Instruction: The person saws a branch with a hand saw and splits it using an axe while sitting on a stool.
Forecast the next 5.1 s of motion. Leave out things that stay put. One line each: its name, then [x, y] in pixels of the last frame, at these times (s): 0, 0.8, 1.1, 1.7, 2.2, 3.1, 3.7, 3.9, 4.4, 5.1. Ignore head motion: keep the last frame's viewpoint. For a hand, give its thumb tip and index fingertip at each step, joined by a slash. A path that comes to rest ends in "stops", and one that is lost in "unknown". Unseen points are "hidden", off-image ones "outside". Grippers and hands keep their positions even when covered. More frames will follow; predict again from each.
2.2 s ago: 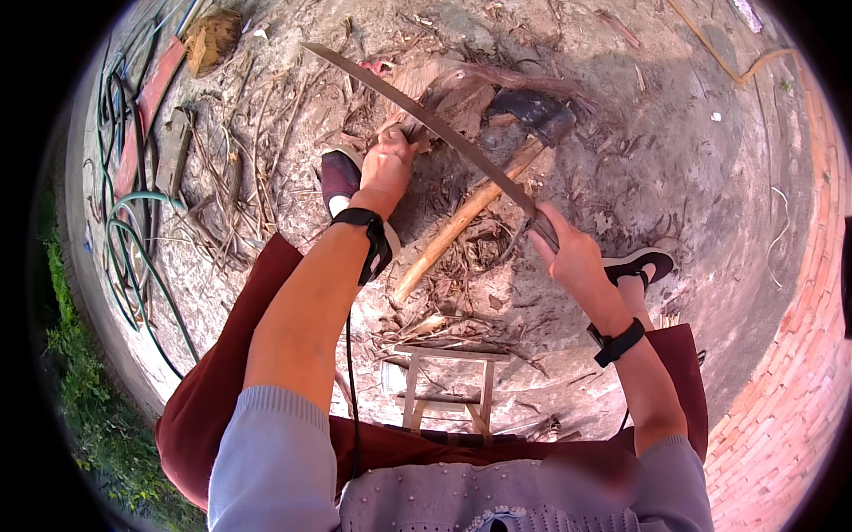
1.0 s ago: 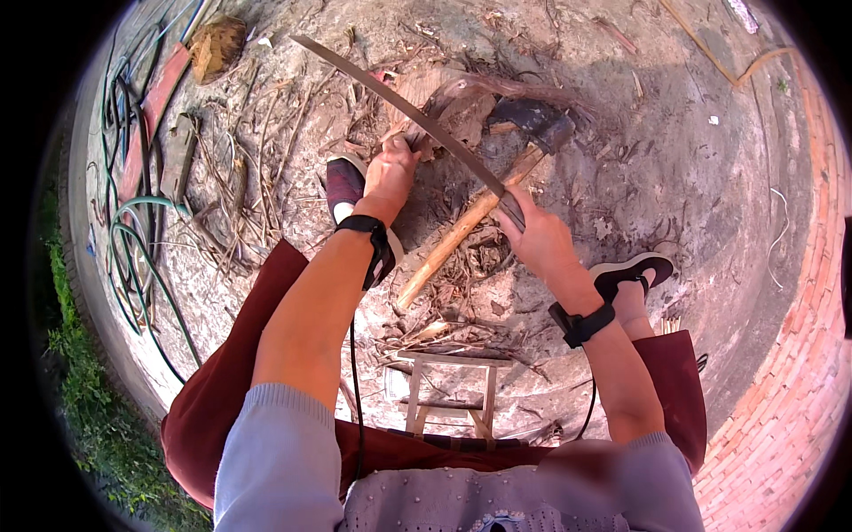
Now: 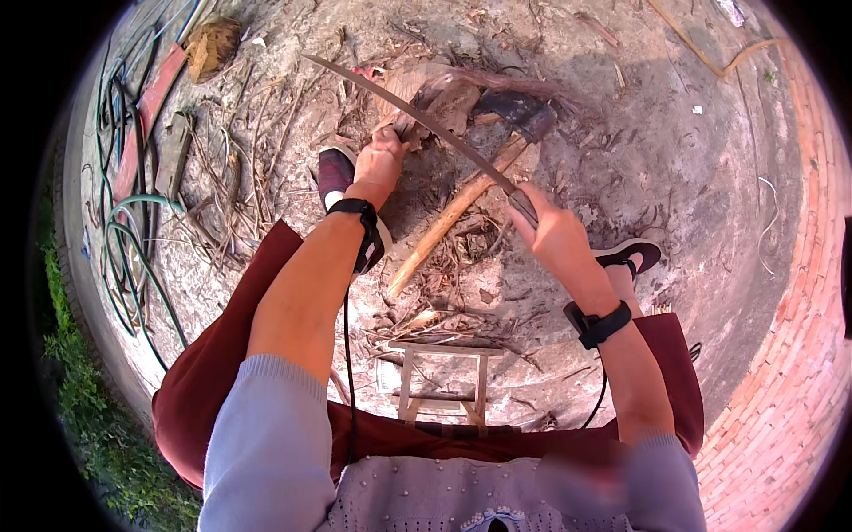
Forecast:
hand saw: [429, 122] [412, 113] [476, 164] [404, 110] [424, 120] [403, 101] [484, 168] [418, 96] [482, 172] [483, 170]
right hand: [509, 213]/[523, 187] [487, 194]/[502, 173] [559, 275]/[570, 244] [487, 200]/[485, 163] [503, 222]/[497, 183] [481, 195]/[479, 154] [566, 283]/[569, 245] [484, 186]/[485, 149] [560, 295]/[566, 252] [555, 283]/[561, 240]

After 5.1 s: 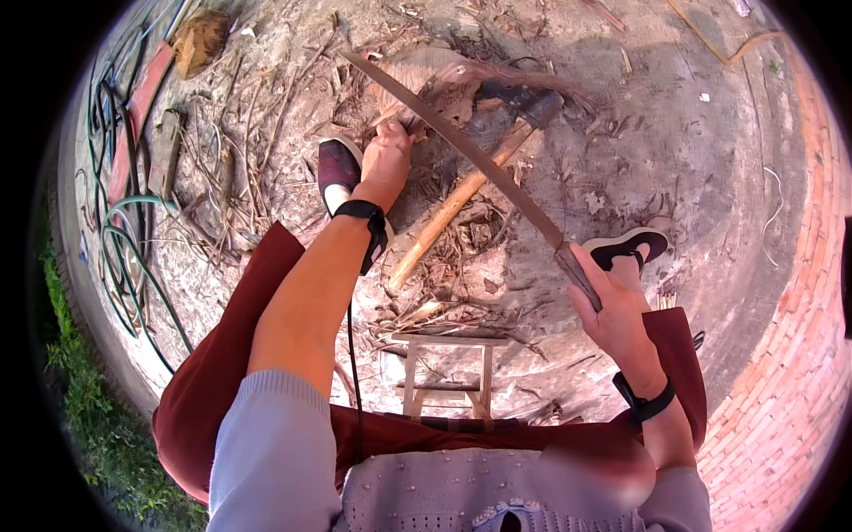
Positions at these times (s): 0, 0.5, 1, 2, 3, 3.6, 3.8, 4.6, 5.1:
hand saw: [487, 165] [387, 73] [466, 144] [384, 70] [450, 124] [394, 72] [463, 137] [470, 129] [396, 79]
right hand: [565, 284]/[571, 238] [460, 156]/[463, 119] [557, 265]/[563, 224] [460, 153]/[467, 122] [513, 195]/[519, 159] [460, 147]/[468, 118] [543, 236]/[547, 193] [547, 227]/[553, 188] [467, 158]/[475, 130]

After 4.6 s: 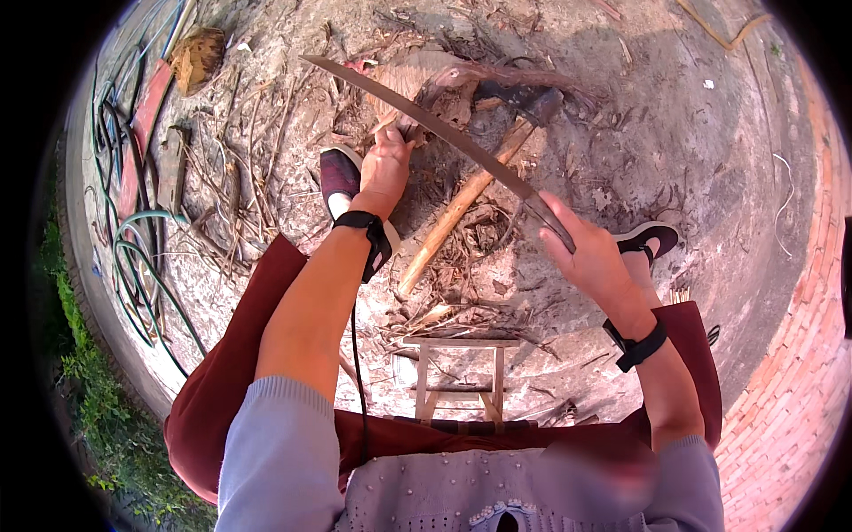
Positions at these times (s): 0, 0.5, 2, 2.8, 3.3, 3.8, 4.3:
hand saw: [453, 136] [377, 90] [443, 131] [385, 90] [397, 98] [449, 128] [456, 154]
crooked reddish-brown branch: [466, 72] [461, 77] [461, 67] [465, 76] [459, 67] [466, 69] [448, 73]
right hand: [536, 231]/[541, 190] [453, 164]/[460, 135] [534, 238]/[538, 197] [463, 168]/[472, 137] [487, 187]/[493, 149] [536, 231]/[541, 190] [553, 260]/[557, 220]

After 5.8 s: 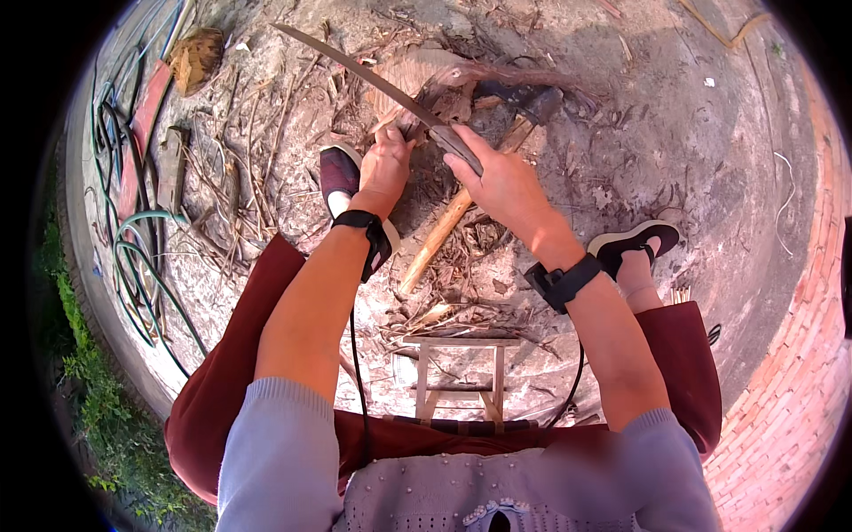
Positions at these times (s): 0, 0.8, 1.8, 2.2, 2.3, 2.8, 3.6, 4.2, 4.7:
hand saw: [386, 88] [460, 158] [390, 96] [444, 129] [417, 107] [476, 156] [461, 186] [476, 161] [500, 153]
right hand: [458, 168]/[469, 137] [539, 270]/[548, 228] [460, 174]/[471, 141] [533, 243]/[540, 202] [504, 203]/[512, 165] [565, 280]/[574, 236] [547, 336]/[557, 287] [567, 283]/[571, 245] [593, 273]/[597, 233]

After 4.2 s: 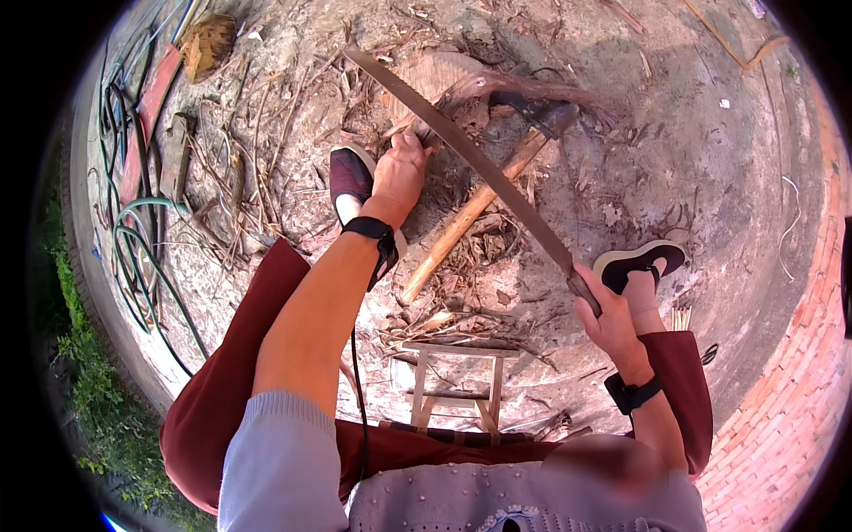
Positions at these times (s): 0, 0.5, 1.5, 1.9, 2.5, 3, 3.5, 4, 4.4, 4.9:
hand saw: [490, 172] [516, 165] [566, 198] [466, 197] [475, 174] [485, 168] [520, 181] [496, 153] [450, 116] [442, 101]
crooked reddish-brown branch: [485, 82] [499, 73] [505, 70] [483, 76] [484, 80] [482, 82] [498, 76] [487, 64] [485, 74] [489, 74]
left hand: [427, 150]/[409, 142] [439, 143]/[418, 131] [434, 141]/[418, 131] [421, 156]/[420, 147] [423, 150]/[411, 135] [426, 150]/[407, 136] [437, 143]/[418, 128] [429, 133]/[408, 115] [431, 145]/[410, 130] [433, 147]/[415, 126]
right hand: [575, 301]/[581, 263] [602, 293]/[608, 252] [623, 339]/[639, 276] [563, 341]/[566, 283] [553, 315]/[558, 264] [564, 299]/[576, 255] [591, 295]/[604, 256] [575, 269]/[588, 226] [532, 225]/[539, 182] [520, 206]/[529, 165]

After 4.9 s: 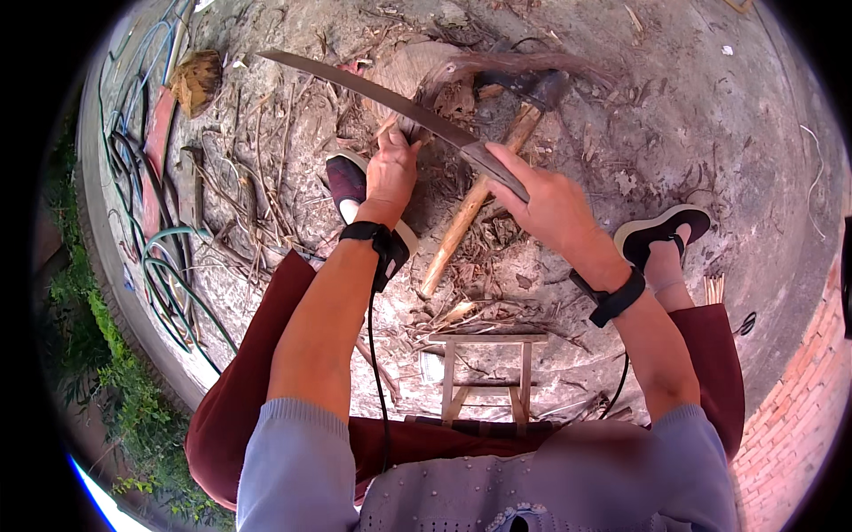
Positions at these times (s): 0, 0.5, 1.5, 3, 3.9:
hand saw: [405, 106] [400, 105] [410, 107] [376, 97] [688, 61]
crooked reddish-brown branch: [463, 63] [459, 63] [469, 61] [477, 67] [479, 51]
right hand: [504, 201]/[508, 155] [500, 201]/[499, 157] [485, 185]/[489, 141] [416, 182]/[427, 140] [686, 139]/[708, 120]

